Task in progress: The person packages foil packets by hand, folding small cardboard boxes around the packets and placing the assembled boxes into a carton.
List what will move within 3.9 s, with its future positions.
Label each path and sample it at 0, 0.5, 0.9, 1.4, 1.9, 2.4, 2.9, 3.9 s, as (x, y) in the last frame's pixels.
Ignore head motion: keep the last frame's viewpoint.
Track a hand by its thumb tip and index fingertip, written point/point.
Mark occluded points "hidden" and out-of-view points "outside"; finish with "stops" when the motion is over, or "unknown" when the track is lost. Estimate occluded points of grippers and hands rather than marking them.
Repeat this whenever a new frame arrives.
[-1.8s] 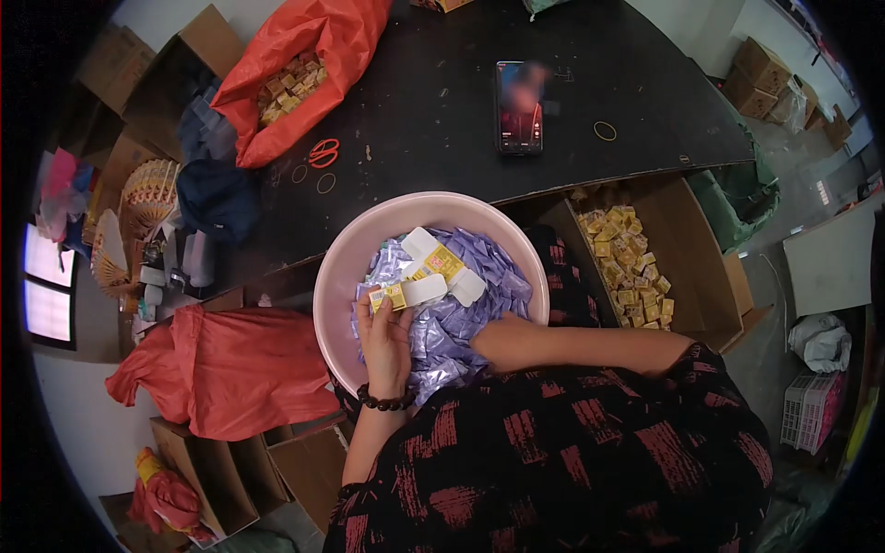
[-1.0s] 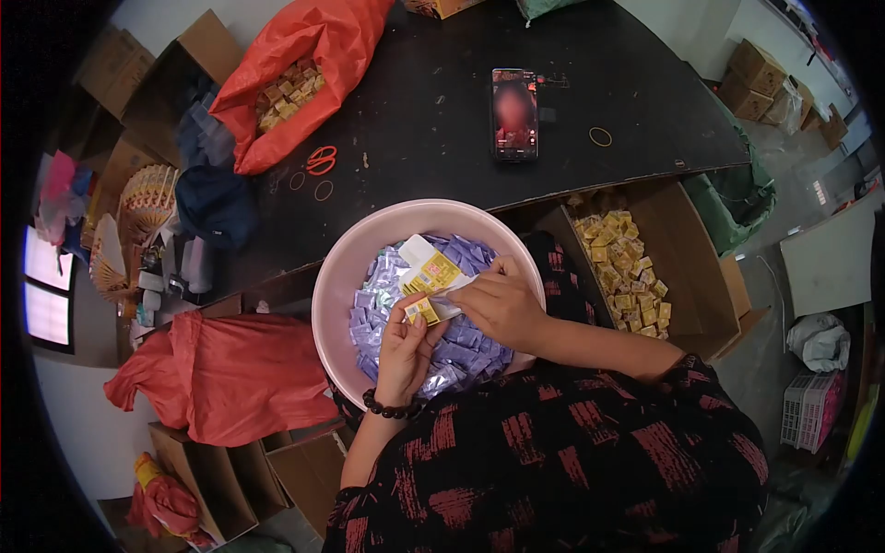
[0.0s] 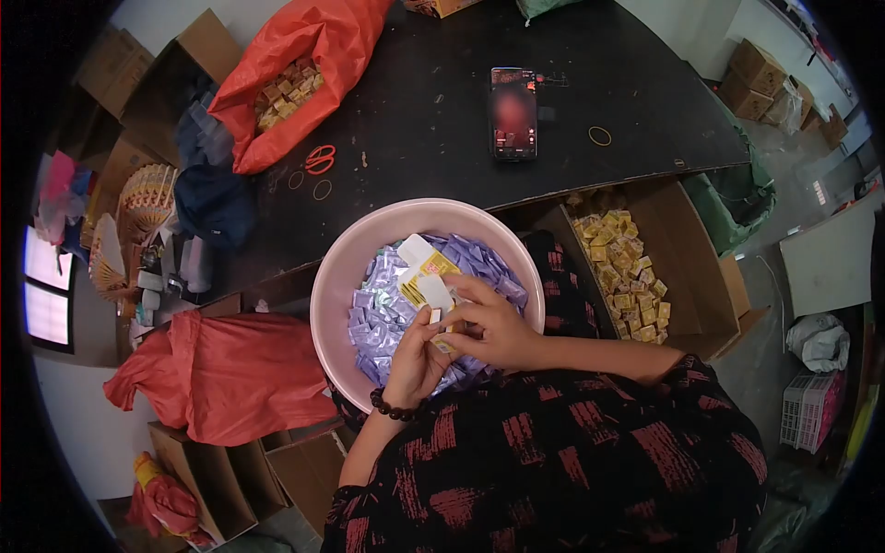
small yellow cardboard box: (442, 343) (448, 324) (451, 328) hidden hidden hidden hidden hidden
small yellow cardboard box: hidden hidden hidden (431, 273) (429, 266) (402, 284) (423, 310) (444, 322)
left hand: (436, 324)/(449, 297) (434, 318)/(443, 291) (436, 319)/(451, 299) (395, 304)/(391, 293) (405, 305)/(400, 291) (402, 309)/(397, 288) (427, 324)/(406, 291) (444, 332)/(420, 298)
right hand: (453, 336)/(449, 324) (453, 317)/(446, 302) (452, 345)/(443, 313) (477, 298)/(489, 263) (436, 273)/(447, 254) (416, 306)/(414, 281) (434, 314)/(417, 303) (445, 306)/(442, 301)

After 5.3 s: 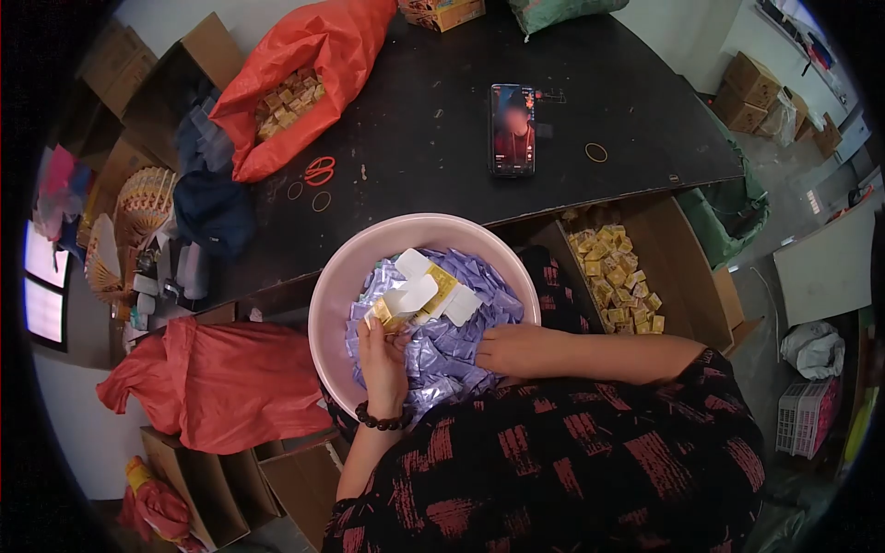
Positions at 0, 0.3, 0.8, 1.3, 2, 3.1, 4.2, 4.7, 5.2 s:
small yellow cardboard box: (389, 312) (425, 324) (425, 324) (442, 335) (445, 354) (453, 349) hidden hidden hidden
small yellow cardboard box: hidden hidden hidden hidden hidden hidden (378, 295) (404, 282) (415, 299)
stack of flat yellow box blanks: (437, 288) (437, 288) (437, 288) (437, 288) (437, 288) (437, 288) (368, 306) (384, 296) (386, 294)
left hand: (373, 322)/(380, 308) (427, 329)/(424, 309) (425, 332)/(426, 314) (453, 346)/(437, 315) (436, 342)/(448, 318) (434, 333)/(454, 315) (377, 315)/(368, 309) (381, 310)/(382, 292) (416, 314)/(397, 288)
right hand: (501, 371)/(492, 364) (472, 322)/(457, 307) (464, 327)/(449, 311) (466, 323)/(463, 287) (456, 364)/(449, 347) (459, 366)/(447, 335) (389, 305)/(396, 297) (418, 301)/(418, 268) (433, 306)/(422, 276)

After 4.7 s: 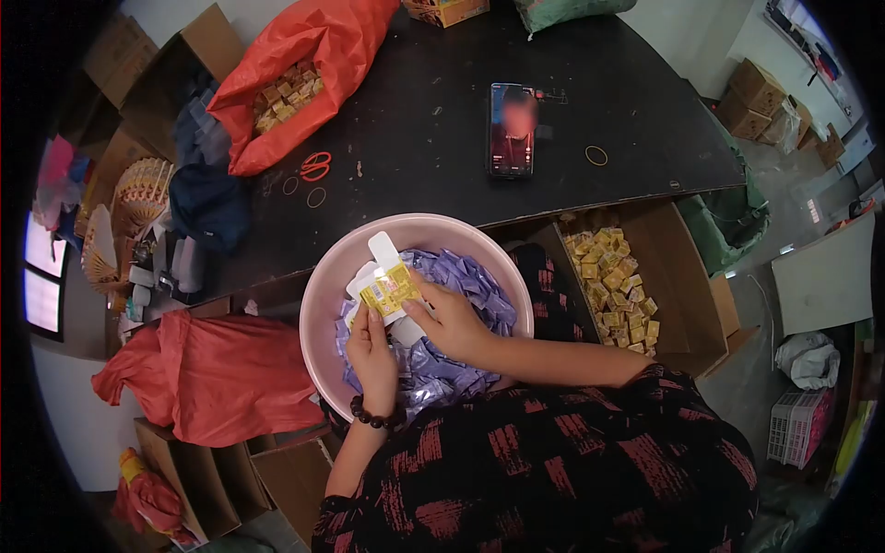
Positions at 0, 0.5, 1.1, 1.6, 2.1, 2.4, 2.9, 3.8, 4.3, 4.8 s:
small yellow cardboard box: (396, 283) (406, 301) (423, 327) (429, 329) (431, 334) (413, 327) (368, 311) (406, 324) (415, 326) (424, 340)
left hand: (372, 311)/(374, 293) (407, 316)/(389, 290) (424, 338)/(407, 309) (429, 342)/(404, 306) (423, 340)/(412, 309) (411, 332)/(401, 312) (362, 315)/(368, 295) (407, 329)/(407, 304) (424, 335)/(411, 306) (405, 323)/(425, 309)
right hand: (409, 303)/(410, 270) (423, 309)/(413, 279) (427, 318)/(429, 312) (426, 324)/(421, 311) (432, 323)/(428, 318) (439, 314)/(431, 293) (486, 331)/(470, 322) (469, 295)/(454, 286) (448, 319)/(447, 305) (456, 328)/(440, 322)

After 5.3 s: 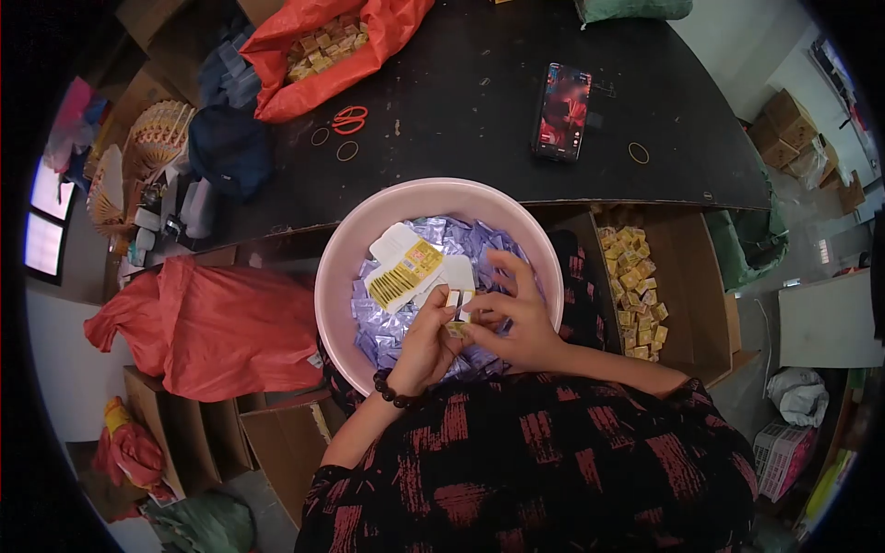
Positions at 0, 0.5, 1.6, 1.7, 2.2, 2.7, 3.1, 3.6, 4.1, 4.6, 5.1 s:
small yellow cardboard box: (458, 319) (467, 319) (603, 246) (630, 247) hidden hidden hidden hidden hidden hidden hidden
small yellow cardboard box: hidden hidden (422, 258) (421, 258) (460, 268) (459, 284) (469, 311) (479, 309) (473, 305) (396, 283) (410, 285)
stack of flat yellow box blanks: (405, 272) (405, 272) (417, 266) (416, 267) (427, 268) stops
left hand: (454, 307)/(471, 281) (443, 296)/(468, 280) (426, 272)/(395, 248) (421, 280)/(392, 254) (428, 281)/(424, 262) (455, 285)/(449, 256) (469, 320)/(464, 285) (479, 311)/(457, 274) (469, 306)/(464, 282) (388, 279)/(384, 259) (406, 287)/(397, 278)
right hand: (475, 325)/(474, 303) (471, 316)/(469, 294) (592, 260)/(616, 235) (619, 258)/(642, 233) (481, 277)/(476, 249) (473, 299)/(471, 263) (481, 314)/(474, 289) (482, 295)/(482, 285) (489, 300)/(479, 291) (482, 261)/(478, 249) (490, 258)/(480, 248)

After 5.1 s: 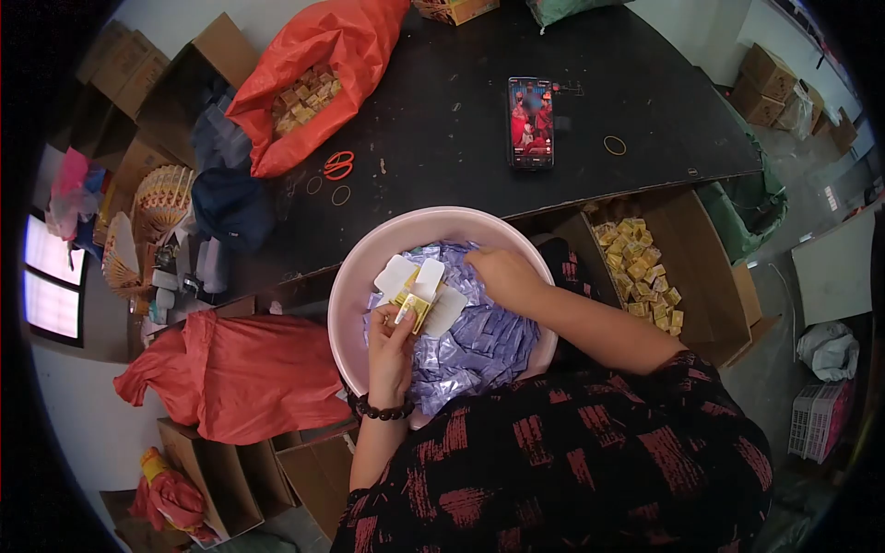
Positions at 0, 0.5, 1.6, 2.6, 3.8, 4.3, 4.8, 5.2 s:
small yellow cardboard box: (411, 311) (457, 332) (479, 347) (481, 344) (475, 342) (475, 341) (478, 331) (590, 264)
left hand: (407, 313)/(399, 307) (458, 334)/(460, 306) (461, 326)/(480, 300) (472, 332)/(485, 305) (459, 330)/(469, 292) (458, 318)/(473, 289) (449, 306)/(478, 288) (424, 291)/(381, 275)
right hand: (483, 275)/(473, 267) (496, 311)/(483, 308) (482, 346)/(475, 329) (484, 293)/(479, 302) (482, 350)/(471, 331) (478, 333)/(468, 323) (484, 361)/(471, 318) (589, 285)/(602, 231)

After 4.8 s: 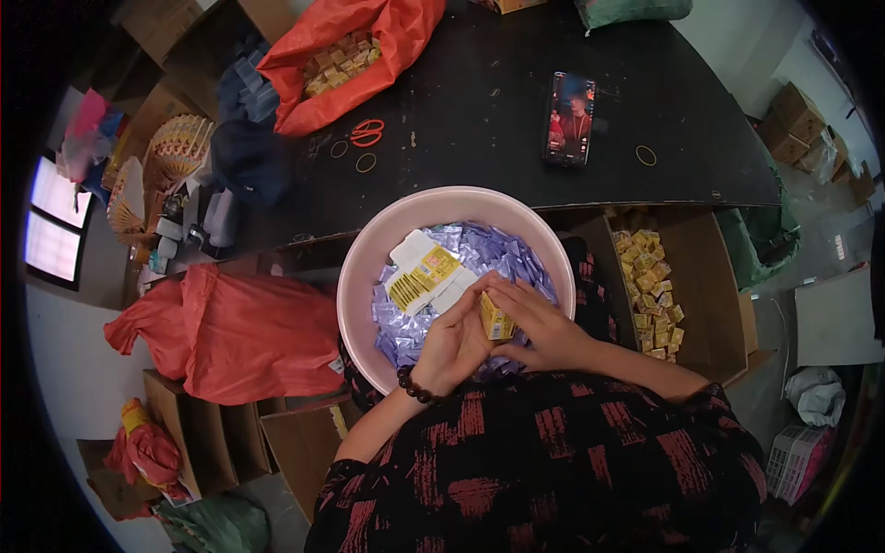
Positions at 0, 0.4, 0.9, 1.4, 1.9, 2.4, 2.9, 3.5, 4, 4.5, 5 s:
small yellow cardboard box: (496, 317) (613, 266) hidden hidden hidden hidden hidden hidden hidden hidden hidden
small yellow cardboard box: hidden (441, 262) (464, 277) (482, 268) (491, 300) (498, 308) (492, 322) (408, 283) (447, 279) (449, 283) (481, 335)
left hand: (470, 287)/(501, 273) (444, 270)/(401, 247) (449, 278)/(440, 268) (464, 279)/(470, 260) (485, 305)/(473, 269) (495, 308)/(476, 274) (491, 316)/(483, 288) (396, 286)/(403, 270) (437, 288)/(438, 264) (442, 292)/(445, 271) (472, 310)/(490, 286)
right hand: (498, 347)/(493, 301) (609, 286)/(629, 235) (516, 289)/(517, 254) (482, 294)/(498, 252) (500, 304)/(491, 280) (497, 291)/(499, 283) (503, 310)/(496, 303) (496, 258)/(486, 251) (485, 259)/(482, 251) (501, 282)/(489, 268) (494, 327)/(492, 311)

